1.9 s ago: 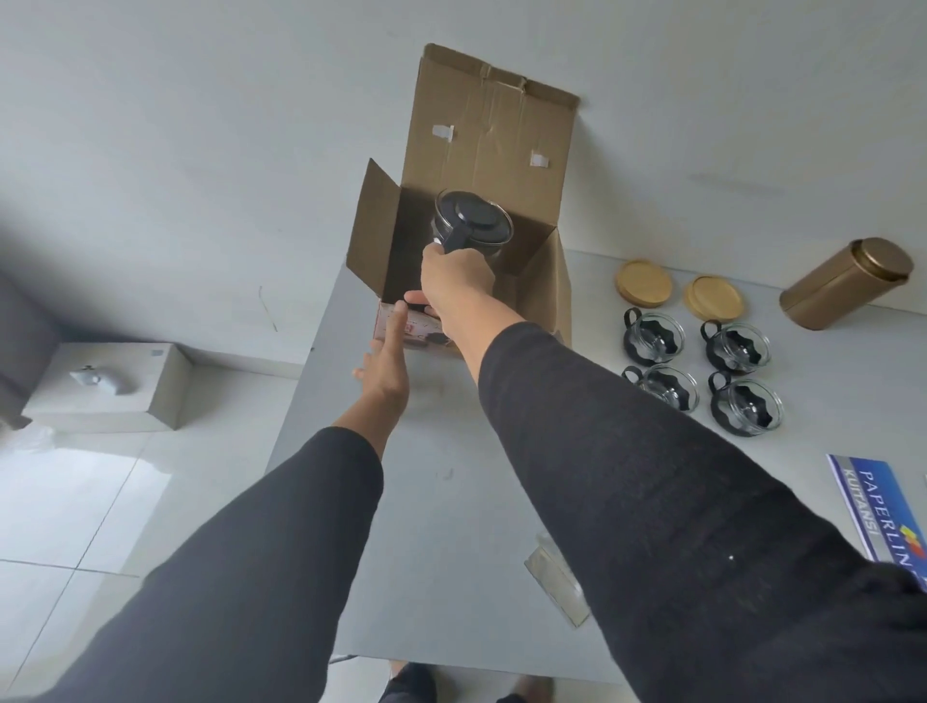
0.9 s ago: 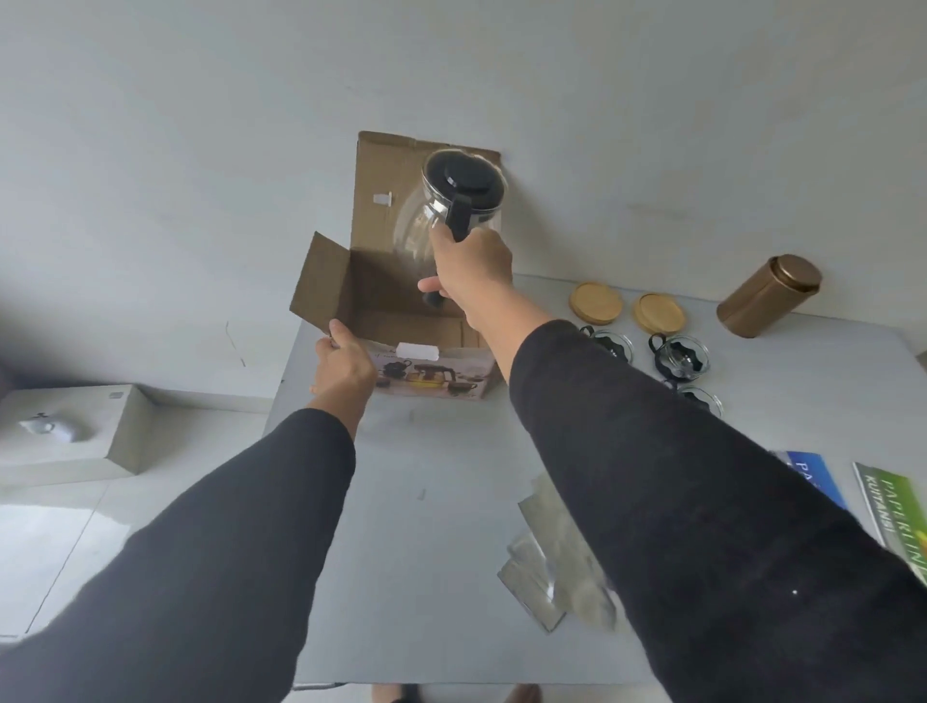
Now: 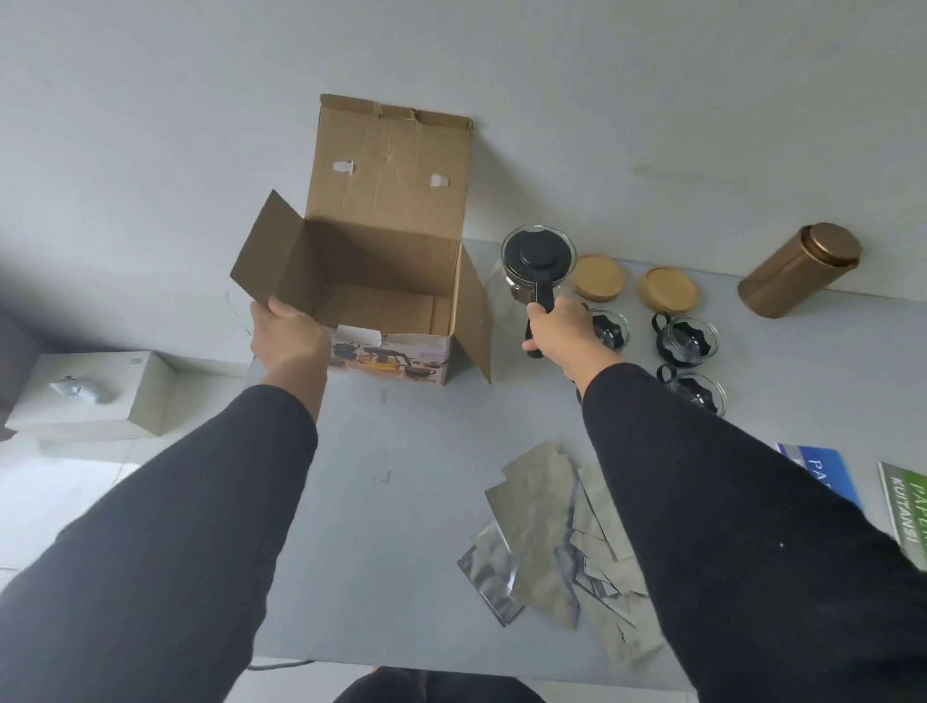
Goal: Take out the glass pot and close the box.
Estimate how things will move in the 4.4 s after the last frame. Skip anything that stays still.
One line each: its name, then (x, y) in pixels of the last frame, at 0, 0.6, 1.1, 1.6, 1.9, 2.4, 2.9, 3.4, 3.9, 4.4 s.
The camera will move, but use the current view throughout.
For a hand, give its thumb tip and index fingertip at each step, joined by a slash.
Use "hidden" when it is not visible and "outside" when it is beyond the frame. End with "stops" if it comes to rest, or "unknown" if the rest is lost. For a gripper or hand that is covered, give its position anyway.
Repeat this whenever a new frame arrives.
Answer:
red cardboard box: (380, 297) (377, 298) (370, 296) (302, 302) (290, 296) (276, 296) (302, 295) (324, 290) (300, 296) (297, 305)
left hand: (267, 304)/(282, 308) (264, 305)/(280, 308) (258, 307)/(271, 313) (171, 308)/(180, 292) (172, 307)/(184, 260) (205, 310)/(238, 309) (202, 218)/(232, 237) (211, 182)/(246, 191) (191, 209)/(223, 232) (223, 311)/(227, 289)
right hand: (535, 309)/(537, 321) (537, 322)/(538, 335) (543, 294)/(563, 317) (398, 328)/(402, 358) (371, 316)/(417, 330) (348, 301)/(353, 300) (357, 236)/(363, 246) (384, 228)/(395, 205) (396, 250)/(383, 239) (370, 322)/(368, 297)

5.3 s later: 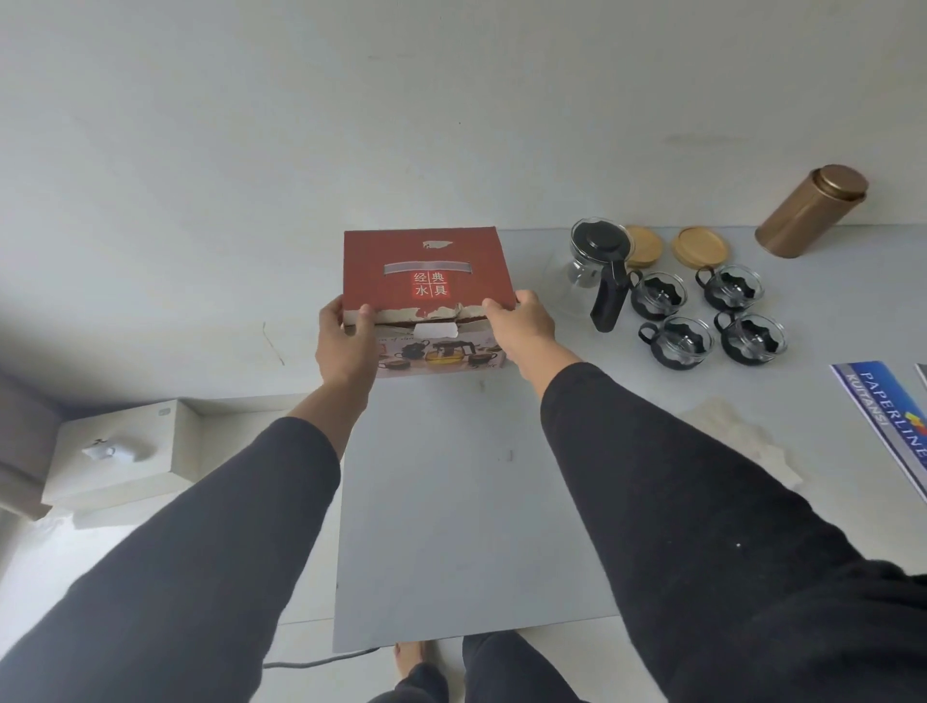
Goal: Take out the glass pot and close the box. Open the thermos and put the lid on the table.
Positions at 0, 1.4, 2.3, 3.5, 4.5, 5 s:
red cardboard box: (429, 299) (425, 230) stops
bronze thermos lid: (840, 183) (840, 183) (840, 183) (842, 177) (856, 168) (886, 158)
left hand: (362, 306)/(345, 295) (373, 253)/(334, 256) (658, 228)/(626, 221) (856, 218)/(796, 188) (844, 220)/(799, 195) (846, 221)/(791, 195)
right hand: (491, 299)/(507, 299) (493, 234)/(525, 242) (784, 221)/(770, 231) (831, 185)/(837, 168) (832, 179)/(833, 168) (853, 174)/(865, 148)

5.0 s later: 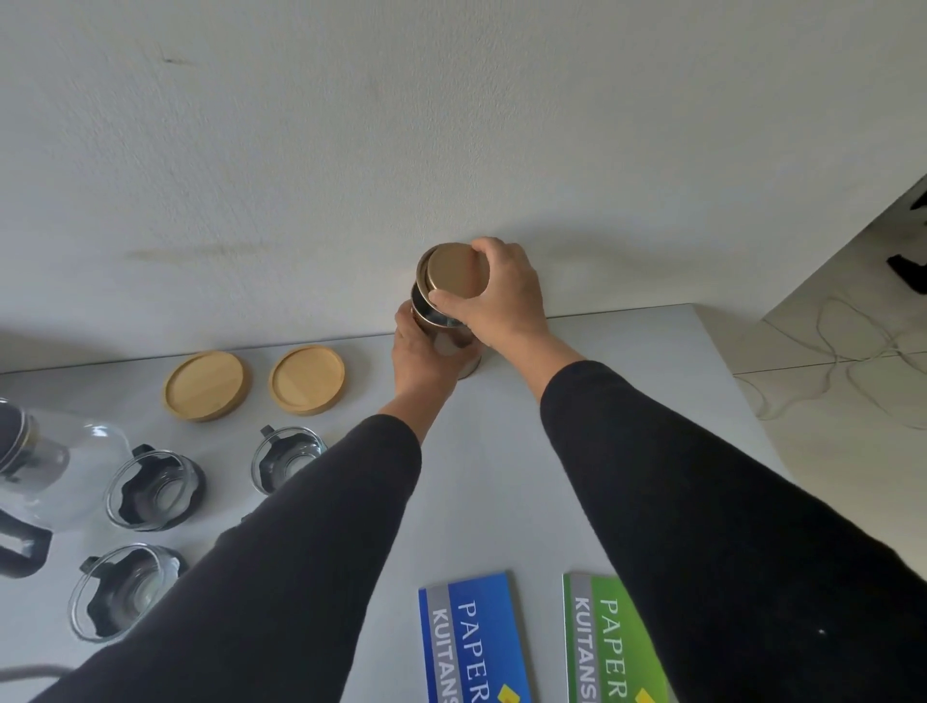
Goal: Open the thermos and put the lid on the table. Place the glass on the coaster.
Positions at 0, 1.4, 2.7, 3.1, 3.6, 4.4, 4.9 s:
bronze thermos lid: (452, 271) (436, 436) (450, 445) stops
round wooden coaster: (307, 378) (307, 378) (307, 378) (291, 376) (298, 368) (357, 517) (347, 530)
left hand: (485, 342)/(418, 301) (350, 421)/(358, 389) (296, 612)/(226, 489) (302, 607)/(233, 483) (302, 607)/(231, 482) (298, 610)/(245, 512) (297, 605)/(243, 505)
right hand: (431, 290)/(471, 241) (407, 448)/(445, 396) (255, 459)/(300, 400) (271, 399)/(311, 349) (279, 397)/(319, 332) (342, 553)/(383, 462) (294, 503)/(307, 416)

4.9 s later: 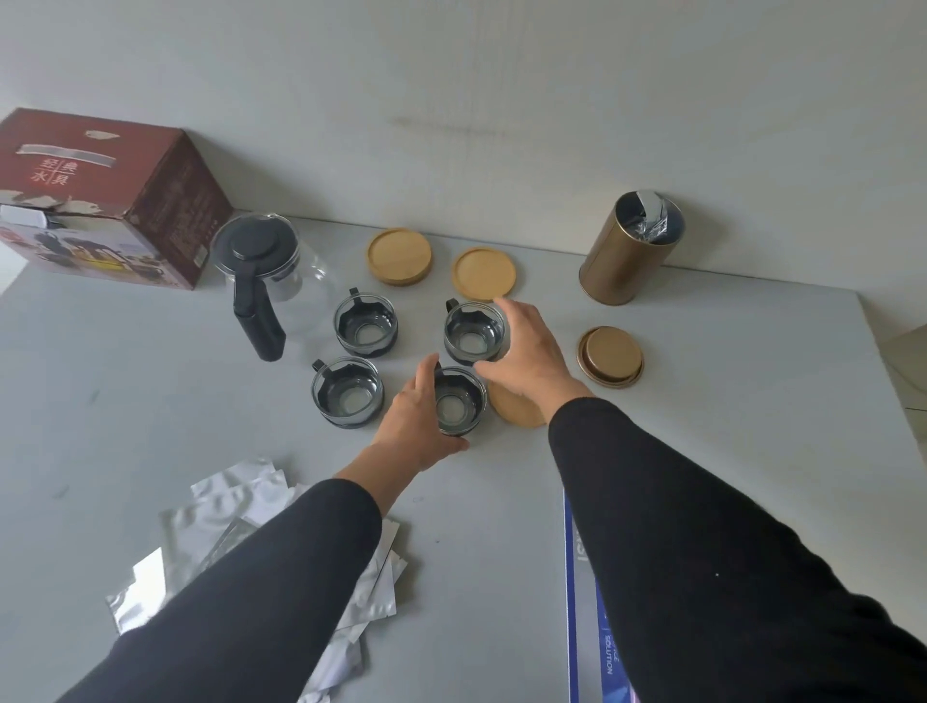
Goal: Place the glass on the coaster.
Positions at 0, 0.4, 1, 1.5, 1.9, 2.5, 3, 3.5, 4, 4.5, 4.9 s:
glass cup with black handle: (475, 332) (477, 294) (482, 254) stops
glass cup with black handle: (458, 400) (459, 401) (458, 401) (457, 401) (459, 405) (459, 403) (478, 339) (488, 333) (478, 337) stops
round wooden coaster: (516, 404) (516, 404) (516, 404) (516, 404) (502, 367) (476, 345) stops
left hand: (470, 440)/(435, 354) (471, 440)/(436, 354) (471, 439)/(436, 353) (478, 441)/(438, 352) (475, 444)/(437, 356) (479, 437)/(435, 356) (511, 365)/(459, 323) (517, 358)/(471, 321) (473, 363)/(418, 306) (275, 399)/(259, 373) (304, 406)/(264, 381)
right hand: (478, 362)/(498, 296) (462, 321)/(483, 266) (467, 277)/(495, 226) (506, 397)/(509, 332) (494, 393)/(499, 327) (470, 345)/(485, 309) (501, 330)/(517, 359) (519, 320)/(529, 341) (482, 289)/(494, 278) (346, 313)/(381, 279) (325, 338)/(373, 291)

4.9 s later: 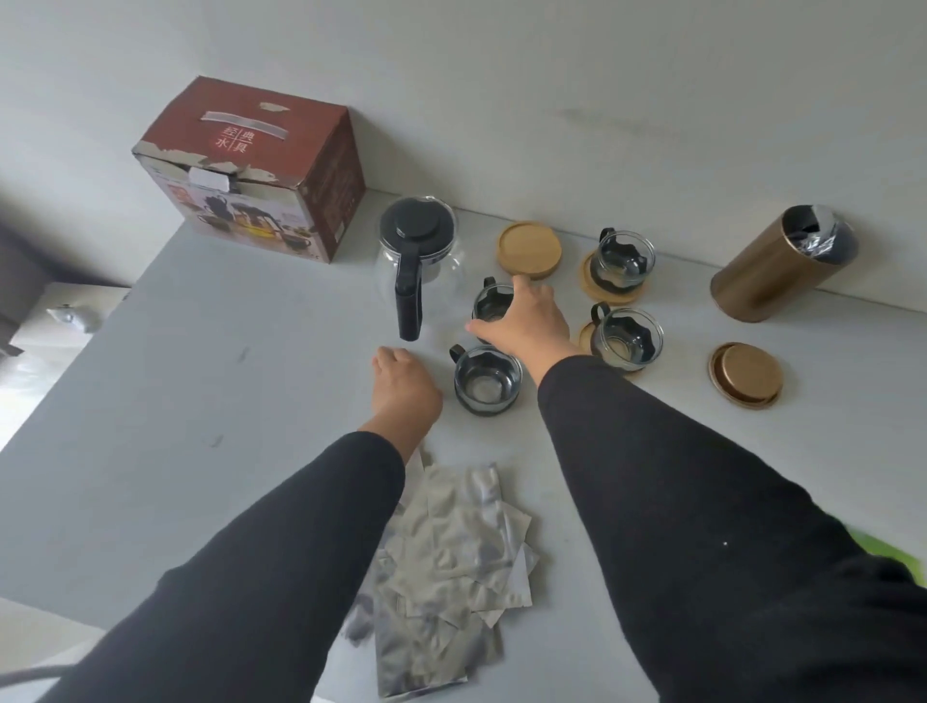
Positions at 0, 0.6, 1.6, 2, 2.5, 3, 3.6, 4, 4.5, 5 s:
glass cup with black handle: (495, 304) (545, 301) (558, 412) (558, 412) (558, 412) (558, 412) (556, 400) (570, 385) (540, 240) (528, 232)
round wooden coaster: (529, 248) (529, 248) (529, 248) (522, 244) (519, 245) (508, 307) (512, 318) stops
left hand: (435, 387)/(395, 358) (427, 386)/(388, 343) (429, 386)/(385, 339) stops
right hand: (468, 323)/(512, 282) (522, 317)/(566, 268) (558, 341)/(587, 307) (502, 267)/(542, 231) (497, 266)/(540, 227) (486, 328)/(529, 283) (522, 413)/(573, 361) (543, 404)/(595, 352) (513, 261)/(562, 210) (509, 252)/(544, 202)

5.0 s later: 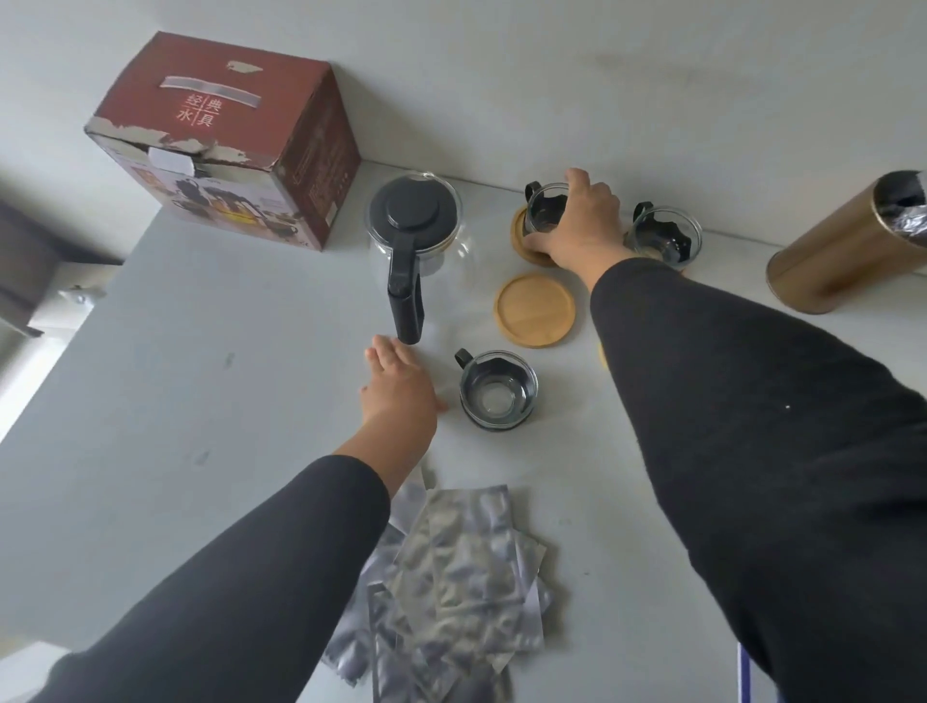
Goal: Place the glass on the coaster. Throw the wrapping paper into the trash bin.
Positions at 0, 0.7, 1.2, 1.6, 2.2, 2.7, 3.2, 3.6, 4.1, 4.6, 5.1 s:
glass cup with black handle: (498, 388) (498, 388) (495, 386) (543, 311) (537, 296) (538, 302) stops
pile of silver foil wrappers: (446, 587) (446, 587) (446, 587) (446, 587) (446, 587) (446, 587) (446, 587) (446, 587) (446, 587) (411, 573) (404, 571)
left hand: (437, 400)/(384, 334) (426, 405)/(383, 335) (435, 401)/(384, 335) (434, 400)/(385, 334) (435, 400)/(384, 334) (435, 399)/(384, 335) (432, 402)/(379, 342) (437, 395)/(385, 339) (437, 396)/(388, 340) (353, 526)/(317, 427) (395, 635)/(339, 549)
right hand: (525, 237)/(569, 174) (498, 332)/(546, 277) (464, 416)/(522, 352) (510, 333)/(574, 285) (508, 319)/(564, 271) (506, 333)/(576, 255) (610, 392)/(717, 330) (615, 370)/(729, 317) (615, 382)/(724, 341) (508, 521)/(593, 530) (390, 601)/(487, 579)

